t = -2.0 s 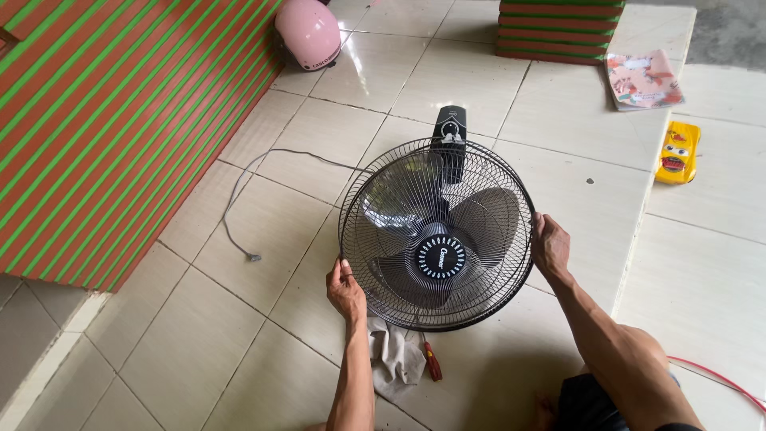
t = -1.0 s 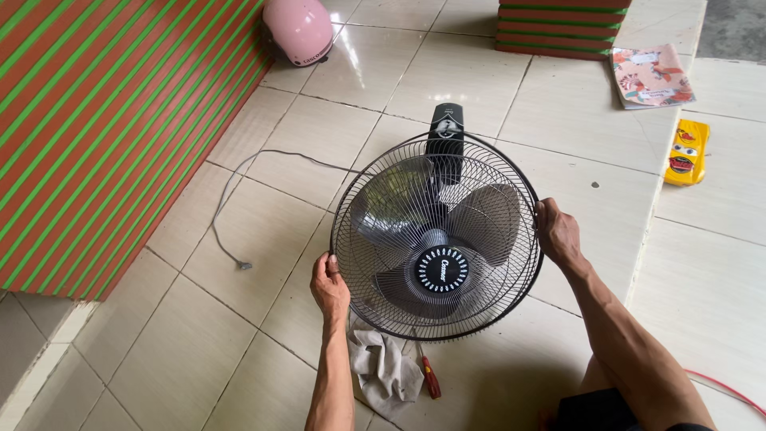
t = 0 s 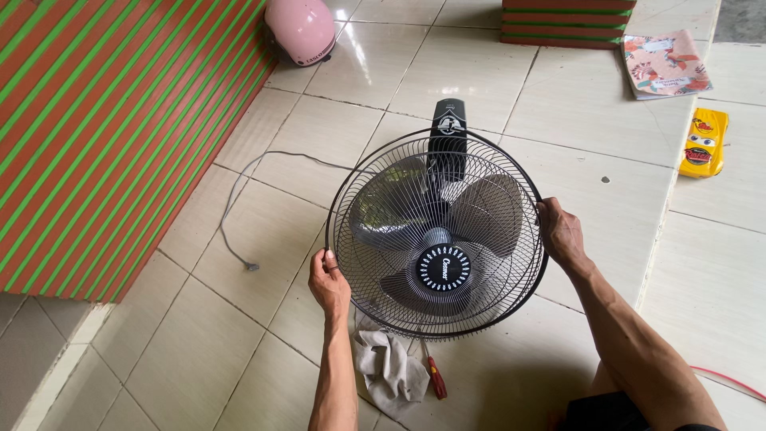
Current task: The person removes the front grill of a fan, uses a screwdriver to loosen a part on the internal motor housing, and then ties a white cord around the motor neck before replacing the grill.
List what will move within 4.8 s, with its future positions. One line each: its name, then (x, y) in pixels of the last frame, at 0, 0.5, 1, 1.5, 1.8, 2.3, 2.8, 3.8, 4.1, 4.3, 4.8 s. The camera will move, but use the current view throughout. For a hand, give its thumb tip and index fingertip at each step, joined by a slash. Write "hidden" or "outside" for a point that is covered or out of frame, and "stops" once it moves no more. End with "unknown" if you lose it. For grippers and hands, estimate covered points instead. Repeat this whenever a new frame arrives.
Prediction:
left hand: (329, 252)/(328, 251) (331, 256)/(330, 255) (334, 257)/(331, 257) (324, 252)/(326, 253) (323, 252)/(324, 251) (325, 252)/(326, 252) (327, 251)/(326, 250) (333, 265)/(333, 261) (360, 314)/(355, 305) (379, 328)/(374, 320) (383, 332)/(375, 317)
right hand: (541, 203)/(541, 212) (538, 208)/(539, 214) (537, 208)/(539, 218) (541, 209)/(538, 218) (544, 208)/(540, 217) (541, 211)/(539, 218) (544, 208)/(542, 215) (543, 218)/(543, 216) (545, 239)/(543, 231) (540, 274)/(540, 265) (540, 280)/(536, 276)

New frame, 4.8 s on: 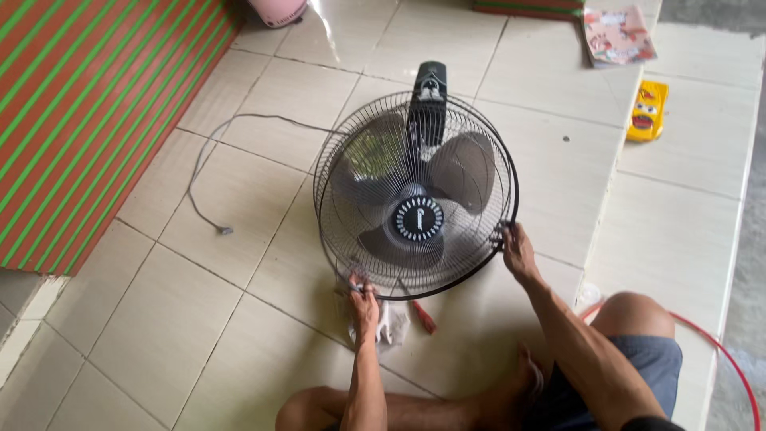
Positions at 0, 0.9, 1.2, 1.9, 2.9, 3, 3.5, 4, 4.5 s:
round wire front fan grill with logo badge: (418, 212) (280, 284) (268, 296) (257, 298) stops
black fan guard rim ring: (418, 199) (287, 291) (270, 309) (399, 209) (404, 195) (406, 198) (408, 186) (415, 199) (419, 200)
black fan body with blades and rear guard: (414, 193) (406, 207) (406, 207) (406, 207) (403, 201) (404, 203) (407, 196) (414, 209) (414, 211)
left hand: (366, 285)/(358, 273) (235, 351)/(238, 341) (216, 365)/(228, 365) (309, 238)/(311, 233) (310, 214)/(317, 217) (313, 215)/(319, 220) (345, 253)/(347, 250) (371, 275)/(369, 275) (347, 267)/(341, 267)
right hand: (511, 231)/(507, 229) (360, 257)/(360, 254) (331, 267)/(331, 261) (488, 179)/(490, 169) (496, 168)/(496, 161) (498, 172)/(498, 165) (497, 217)/(497, 214) (474, 269)/(477, 271) (495, 251)/(501, 256)

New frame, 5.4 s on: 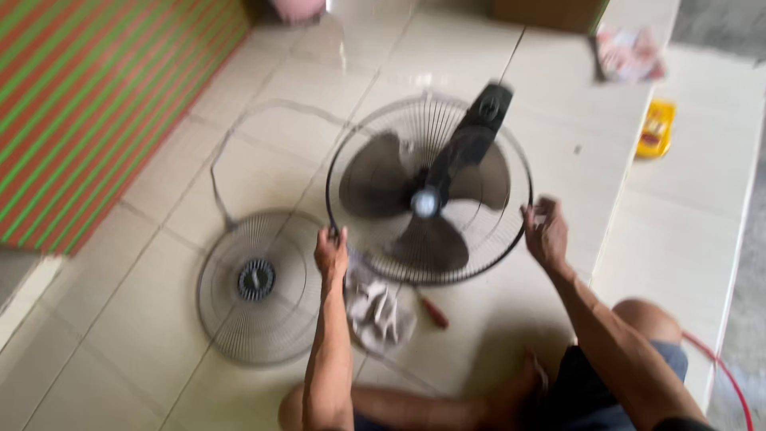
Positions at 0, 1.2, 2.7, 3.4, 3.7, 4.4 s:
black fan guard rim ring: (430, 190) (441, 181) (453, 171) (435, 173) (428, 173) (420, 174)
red-handled screwdriver: (429, 306) (487, 98) (473, 98) (441, 62) (379, 73) (388, 96)
left hand: (344, 229)/(336, 233) (435, 82)/(427, 66) (438, 76)/(442, 61) (421, 57)/(428, 78) (384, 67)/(385, 76) (373, 88)/(374, 80)
right hand: (526, 208)/(539, 203) (524, 99)/(515, 83) (507, 94)/(502, 79) (451, 79)/(462, 60) (428, 84)/(429, 50) (428, 86)/(429, 82)

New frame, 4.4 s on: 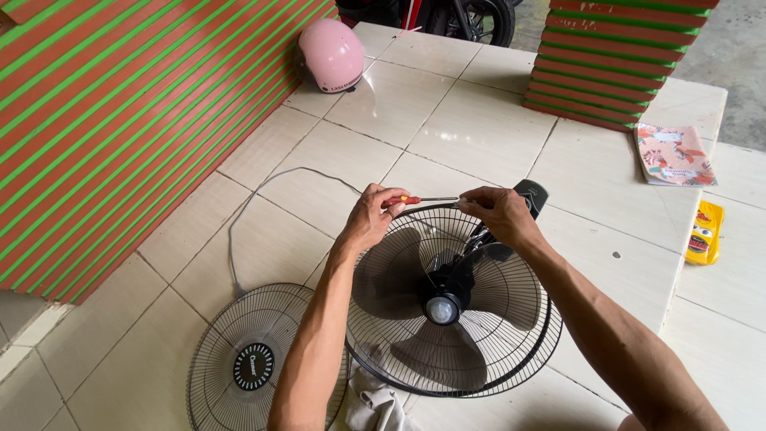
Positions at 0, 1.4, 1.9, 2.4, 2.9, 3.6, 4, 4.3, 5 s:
black fan guard rim ring: (448, 299) outside outside outside (448, 342) (468, 310) (468, 305) stops
red-handled screwdriver: (418, 200) outside (198, 386) (239, 283) (341, 268) (392, 218) (390, 216) (378, 233) (361, 372)
left hand: (403, 204)/(405, 193) outside (228, 423)/(199, 393) (246, 308)/(238, 303) (354, 275)/(350, 273) (400, 229)/(397, 223) (397, 228)/(385, 224) (379, 247)/(371, 241) (387, 384)/(368, 371)
right hand: (462, 207)/(463, 199) outside outside (386, 421)/(365, 368) (544, 235)/(538, 225) (512, 229)/(503, 220) (511, 230)/(507, 219) (550, 262)/(549, 246) (512, 395)/(516, 398)

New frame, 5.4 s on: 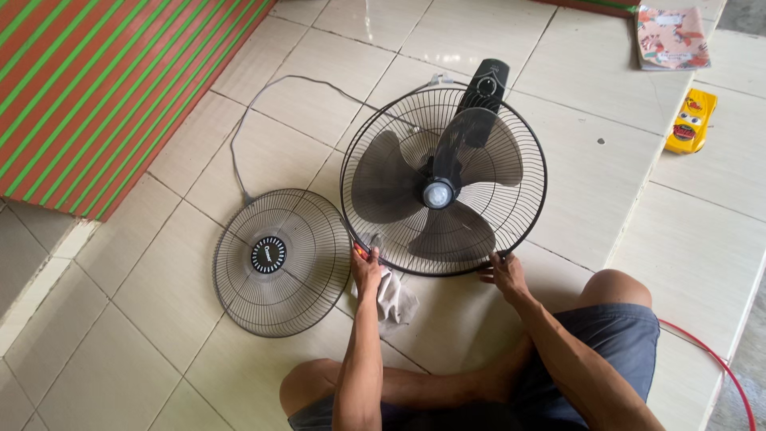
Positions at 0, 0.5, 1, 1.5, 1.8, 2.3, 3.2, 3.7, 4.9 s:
red-handled screwdriver: (357, 245) (345, 224) (342, 224) (332, 168) (330, 159) (335, 155) (337, 153) (336, 154) (325, 219)
left hand: (377, 247)/(355, 242) (359, 229)/(357, 231) (352, 221)/(355, 226) (342, 169)/(339, 177) (337, 161)/(344, 166) (340, 157)/(344, 169) (350, 159)/(336, 166) (351, 166)/(340, 176) (347, 219)/(334, 229)
right hand: (492, 253)/(490, 259) (540, 210)/(541, 214) (531, 135)/(534, 131) (528, 133)/(532, 135) (529, 135)/(530, 137) (529, 132)/(532, 134) (523, 133)/(532, 136) (527, 142)/(537, 149) (510, 236)/(529, 237)

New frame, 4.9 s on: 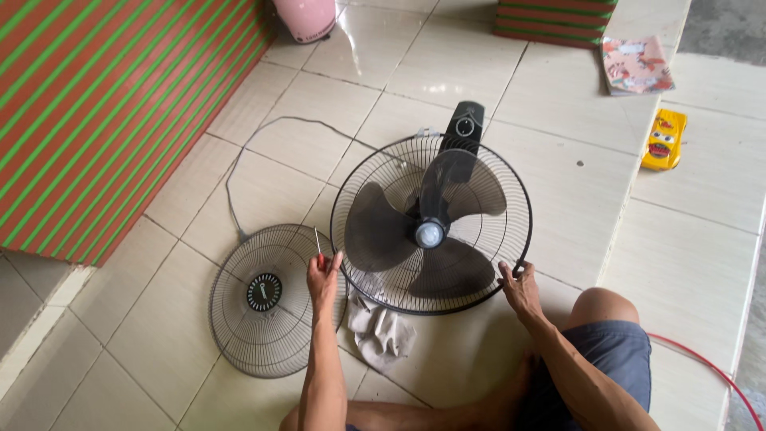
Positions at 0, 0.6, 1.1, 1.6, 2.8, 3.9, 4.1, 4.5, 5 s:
red-handled screwdriver: (320, 256) (362, 239) (488, 129) (468, 131) (465, 125) (466, 124) (465, 126) (466, 130) (466, 136)
left hand: (341, 254)/(328, 265) (353, 219)/(362, 214) (419, 127)/(404, 105) (425, 135)/(425, 125) (423, 137)/(424, 125) (427, 137)/(428, 127) (427, 136)/(427, 124) (419, 137)/(426, 131) (412, 142)/(426, 122)
right hand: (501, 262)/(520, 262) (492, 229)/(496, 215) (504, 140)/(499, 126) (485, 140)/(478, 125) (494, 109)/(489, 120) (499, 107)/(493, 120) (501, 110)/(493, 116) (493, 120)/(489, 126) (497, 116)/(487, 136)

